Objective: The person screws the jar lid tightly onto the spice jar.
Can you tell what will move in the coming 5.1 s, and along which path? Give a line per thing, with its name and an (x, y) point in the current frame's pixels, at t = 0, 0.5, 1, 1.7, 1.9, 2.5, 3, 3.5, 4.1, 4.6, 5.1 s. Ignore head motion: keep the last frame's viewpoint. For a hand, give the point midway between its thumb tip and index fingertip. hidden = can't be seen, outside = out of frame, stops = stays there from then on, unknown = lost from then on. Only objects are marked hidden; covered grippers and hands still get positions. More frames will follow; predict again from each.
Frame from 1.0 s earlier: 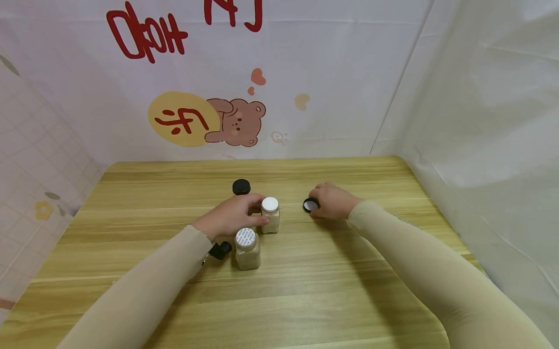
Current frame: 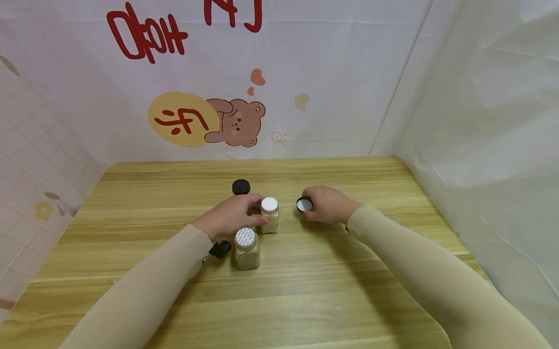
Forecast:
black jar lid: (304, 205) (297, 207) (291, 206) (288, 207) (288, 206) (287, 204) (285, 201) (281, 200) (276, 199) (272, 201) (270, 203)
right hand: (306, 210) (298, 212) (292, 212) (289, 213) (289, 211) (287, 209) (281, 208) (277, 206) (271, 206) (267, 207) (264, 209)

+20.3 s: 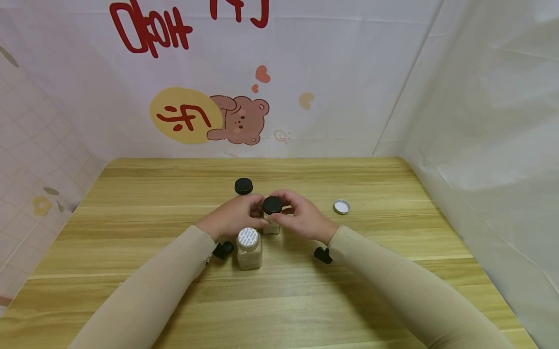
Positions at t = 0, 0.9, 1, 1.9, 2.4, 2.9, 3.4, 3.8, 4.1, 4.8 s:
left hand: (269, 221) (269, 221) (269, 220) (269, 221) (269, 221) (269, 221) (269, 221) (263, 216) (253, 210) (249, 233)
right hand: (270, 209) (269, 208) (269, 209) (269, 210) (268, 210) (268, 211) (268, 211) (268, 210) (274, 208) (328, 202)

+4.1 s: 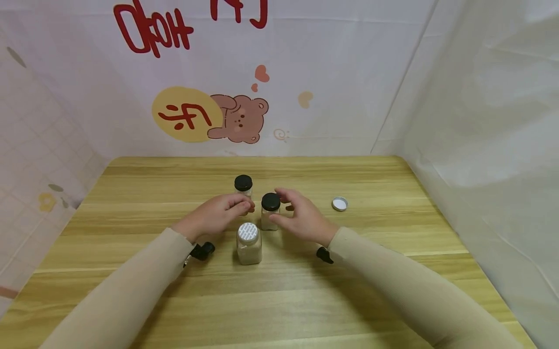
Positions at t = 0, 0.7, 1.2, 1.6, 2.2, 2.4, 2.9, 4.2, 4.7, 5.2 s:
silver jar lid with white liner: (339, 204) (339, 204) (340, 203) (339, 204) (339, 203) (337, 203) (325, 198) (269, 227) stops
left hand: (252, 206) (249, 228) (251, 240) stops
right hand: (273, 204) (326, 198) (341, 200) (341, 205) (342, 206) (339, 206) (326, 203) (269, 233) stops

